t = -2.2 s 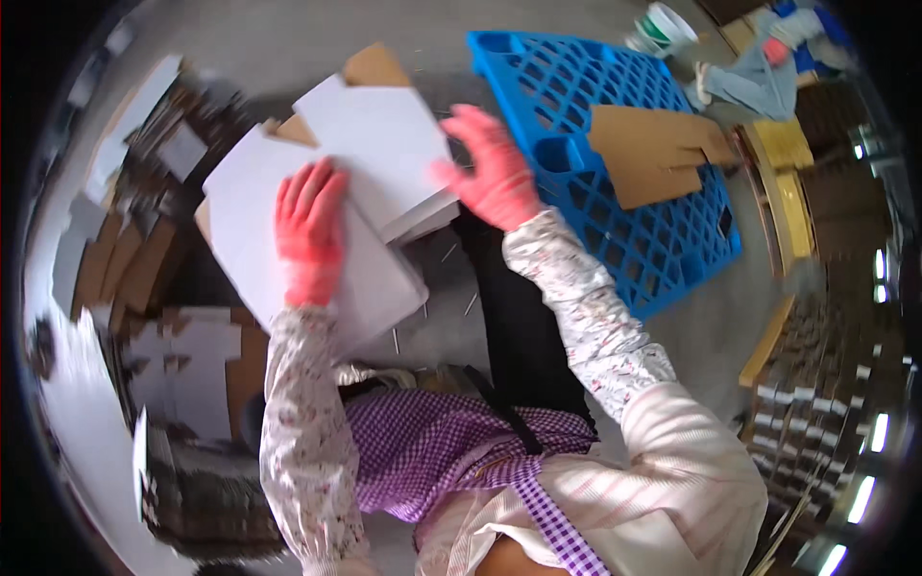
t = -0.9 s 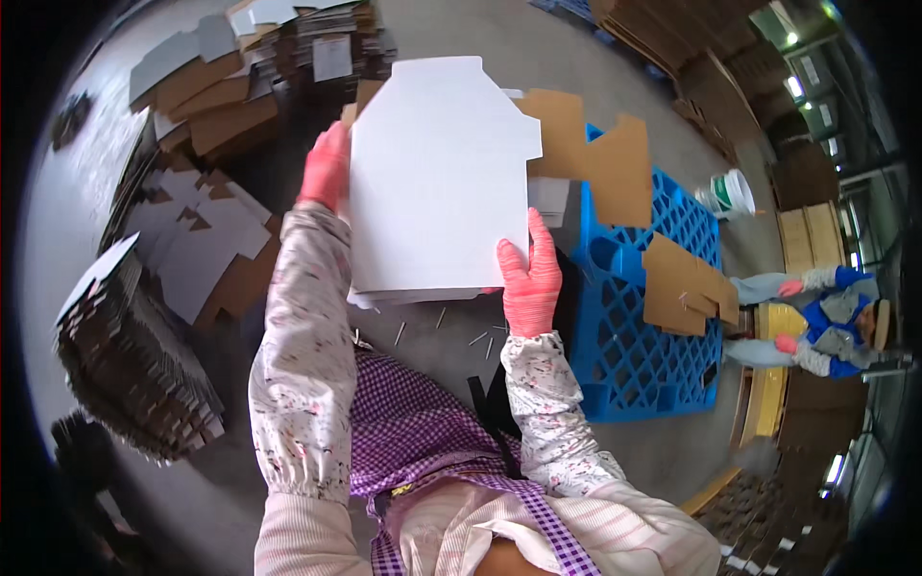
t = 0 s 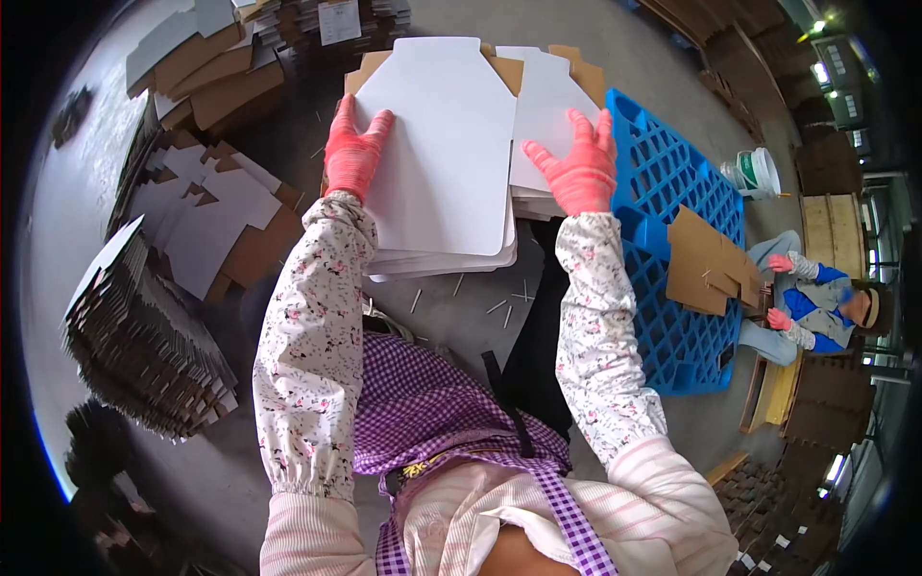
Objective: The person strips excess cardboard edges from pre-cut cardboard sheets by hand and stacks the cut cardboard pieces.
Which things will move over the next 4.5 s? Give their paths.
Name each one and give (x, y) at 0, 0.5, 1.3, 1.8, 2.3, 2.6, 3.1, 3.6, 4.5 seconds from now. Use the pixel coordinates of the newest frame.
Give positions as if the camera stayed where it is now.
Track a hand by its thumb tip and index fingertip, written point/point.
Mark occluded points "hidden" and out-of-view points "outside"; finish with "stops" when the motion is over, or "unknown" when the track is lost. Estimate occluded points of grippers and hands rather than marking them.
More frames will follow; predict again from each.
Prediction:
white and brown die-cut cardboard sheet: (706, 264) (706, 264) (706, 264) (706, 264) (706, 264) (703, 256) (771, 228) (437, 158) (455, 149)
left hand: (389, 112)/(352, 98) (374, 131)/(348, 111) (385, 138)/(368, 107) (483, 156)/(510, 129) (473, 168)/(499, 148) (460, 165)/(485, 145) (464, 152)/(491, 135) (331, 102)/(345, 84) (385, 117)/(352, 92)
right hand: (531, 150)/(573, 115) (545, 126)/(606, 104) unknown

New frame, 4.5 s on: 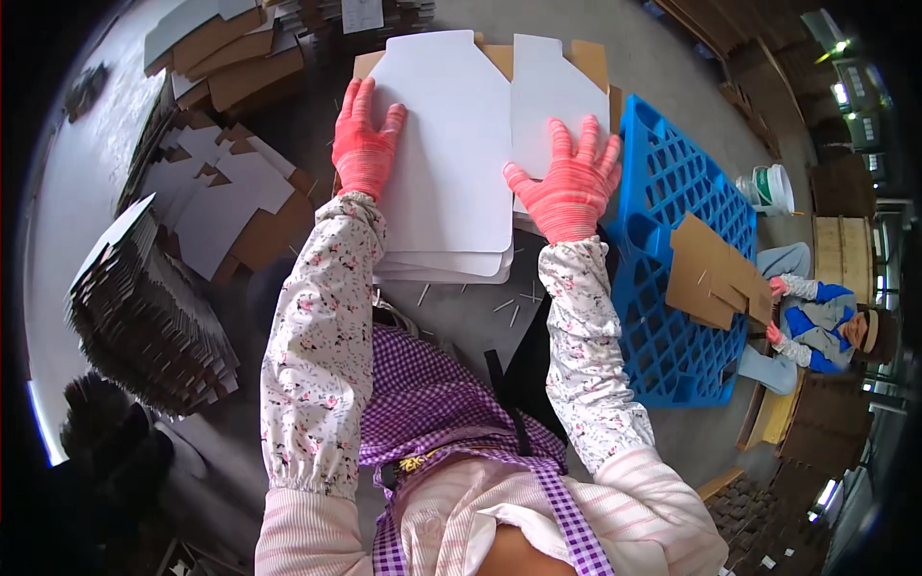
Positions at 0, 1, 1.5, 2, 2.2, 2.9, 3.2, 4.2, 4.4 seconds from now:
white and brown die-cut cardboard sheet: (473, 144) (471, 129) (468, 140) (466, 137) (467, 137) (470, 137) (480, 136) (485, 142) (489, 131)
left hand: (403, 108)/(372, 81) (474, 71)/(498, 42) (473, 79)/(500, 50) (477, 125)/(504, 101) (481, 138)/(516, 116) (478, 138)/(516, 121) (479, 136)/(516, 121) (480, 146)/(518, 128) (465, 141)/(503, 121)
right hand: (514, 169)/(557, 125) (492, 67)/(537, 32) (522, 72)/(560, 42) (514, 60)/(544, 37) (520, 63)/(550, 41) (589, 115)/(610, 101) (599, 95)/(607, 94) (595, 122)/(603, 131) (591, 121)/(595, 133)

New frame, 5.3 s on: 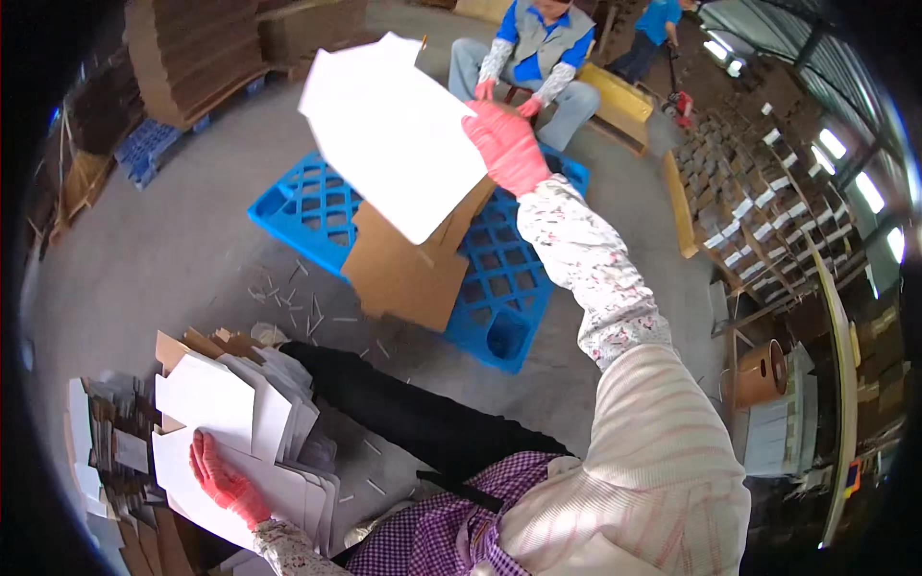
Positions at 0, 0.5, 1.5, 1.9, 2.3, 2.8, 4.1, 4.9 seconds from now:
white and brown die-cut cardboard sheet: (396, 132) (242, 494) (217, 491) (224, 480) (227, 473) (225, 460) (223, 461) hidden
white and brown die-cut cardboard sheet: (415, 259) (415, 259) (415, 259) (415, 259) (415, 259) (415, 259) (291, 349) (236, 419)
left hand: (220, 460)/(209, 436) (222, 485)/(200, 462) (210, 486)/(191, 506) (202, 500)/(191, 510) (197, 489)/(170, 495) (207, 462)/(183, 455) (218, 460)/(204, 435) (199, 488)/(184, 510)
right hand: (462, 136)/(455, 130) (288, 469)/(247, 415) (255, 340)/(254, 314) (236, 394)/(213, 343) (242, 388)/(214, 344) (241, 392)/(217, 345) (376, 263)/(347, 200) (268, 306)/(277, 273)

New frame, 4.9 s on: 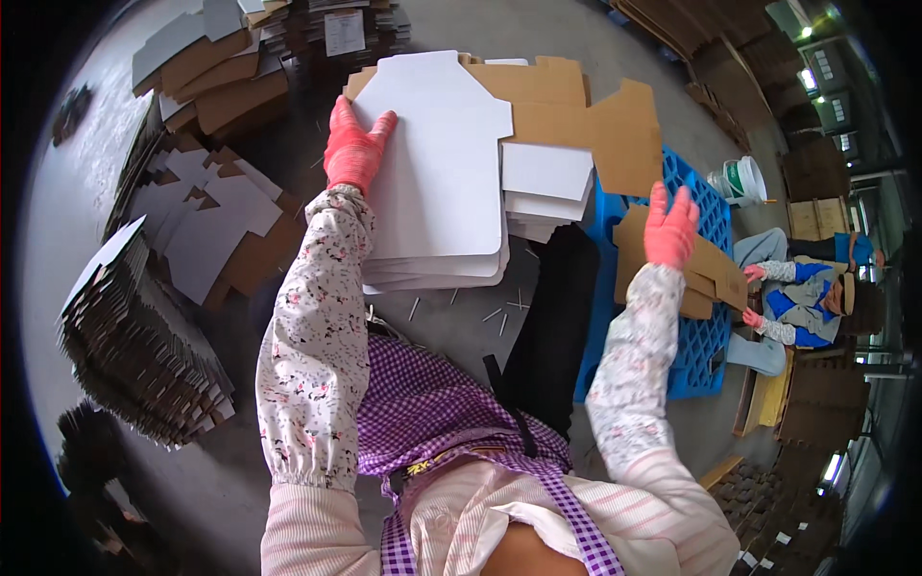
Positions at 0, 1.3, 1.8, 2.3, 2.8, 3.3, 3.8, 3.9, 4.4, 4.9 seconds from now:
white and brown die-cut cardboard sheet: (468, 148) (442, 155) (449, 154) (419, 153) (419, 153) (419, 153) hidden hidden hidden hidden
white and brown die-cut cardboard sheet: (691, 269) (691, 269) (691, 269) (670, 260) (617, 259) (494, 160) (459, 166) (455, 156) (470, 154) (463, 162)
left hand: (393, 116)/(340, 99) (475, 148)/(502, 124) (483, 148)/(509, 127) (487, 141)/(507, 123) (490, 148)/(503, 135) (492, 125)/(493, 114) (391, 117)/(338, 107) (397, 122)/(339, 107) (404, 125)/(363, 93) (405, 136)/(370, 100)
right hand: (649, 182)/(664, 180) (509, 204)/(543, 136) (513, 191)/(547, 146) (604, 283)/(633, 275) (620, 216)/(645, 197) (595, 194)/(595, 160) (501, 215)/(523, 174) (598, 190)/(626, 169) (502, 170)/(546, 126) (508, 174)/(553, 128)

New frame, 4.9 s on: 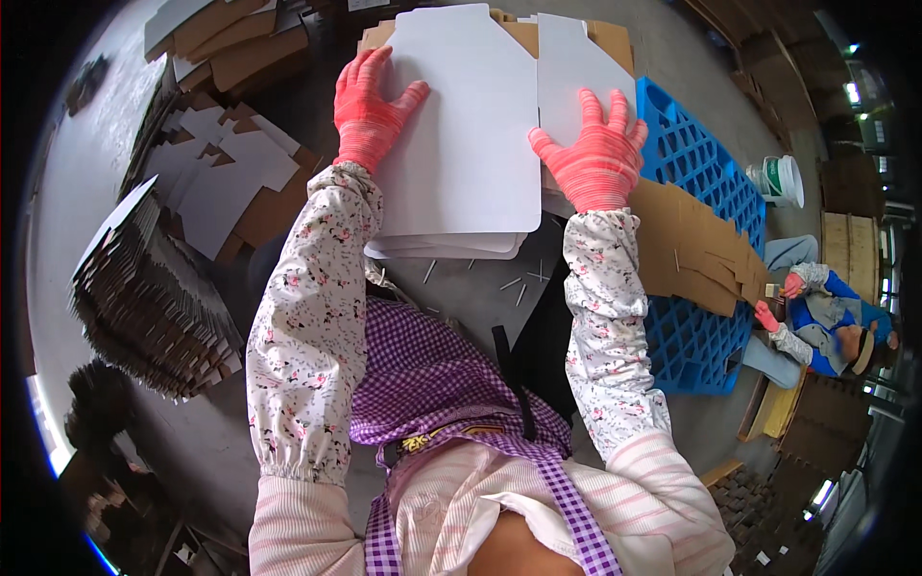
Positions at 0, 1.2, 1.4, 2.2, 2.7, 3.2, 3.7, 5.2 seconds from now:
white and brown die-cut cardboard sheet: (487, 118) (513, 115) (500, 105) (508, 95) (508, 95) (508, 95) (508, 95) hidden
white and brown die-cut cardboard sheet: (691, 248) (691, 248) (691, 248) (691, 248) (691, 248) (682, 238) (740, 225) (497, 106)
left hand: (428, 87)/(390, 49) (524, 68)/(554, 60) (497, 70)/(537, 63) (507, 78)/(540, 70) (502, 80)/(535, 73) (496, 59)/(528, 57) (509, 74)/(537, 67) (422, 53)/(398, 29)
right hand: (539, 136)/(592, 92) (551, 150)/(600, 106) (604, 171)/(643, 151) (664, 129)/(693, 114) (696, 139)/(713, 127) (596, 267)/(634, 250) (761, 281)/(763, 275) (558, 117)/(597, 85)

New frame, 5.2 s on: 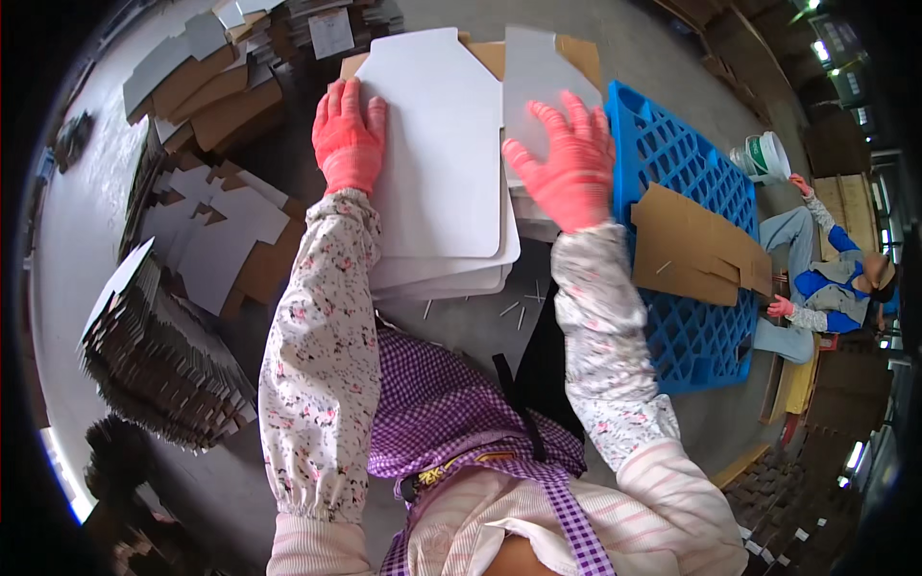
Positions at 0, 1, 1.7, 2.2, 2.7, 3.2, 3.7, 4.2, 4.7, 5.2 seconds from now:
white and brown die-cut cardboard sheet: (694, 248) (693, 235) (773, 214) (517, 133) (467, 153) (445, 146) (466, 161) (467, 160) (452, 162) (452, 162)
white and brown die-cut cardboard sheet: hidden hidden (706, 252) (706, 252) (706, 252) (706, 252) (706, 252) (706, 252) (699, 249) (745, 219)
left hand: (381, 101)/(354, 80) (446, 145)/(472, 123) (472, 150)/(500, 126) (463, 147)/(463, 116) (374, 121)/(326, 106) (376, 118)/(341, 95) (374, 120)/(344, 105) (486, 154)/(515, 129) (495, 159)/(524, 137) (482, 152)/(509, 131)
right hand: (517, 145)/(552, 105) (606, 252)/(643, 234) (785, 260)/(793, 256) (597, 233)/(625, 185) (528, 221)/(548, 181) (582, 178)/(604, 148) (515, 185)/(573, 124) (522, 186)/(576, 122) (627, 244)/(661, 228) (764, 271)/(772, 257)

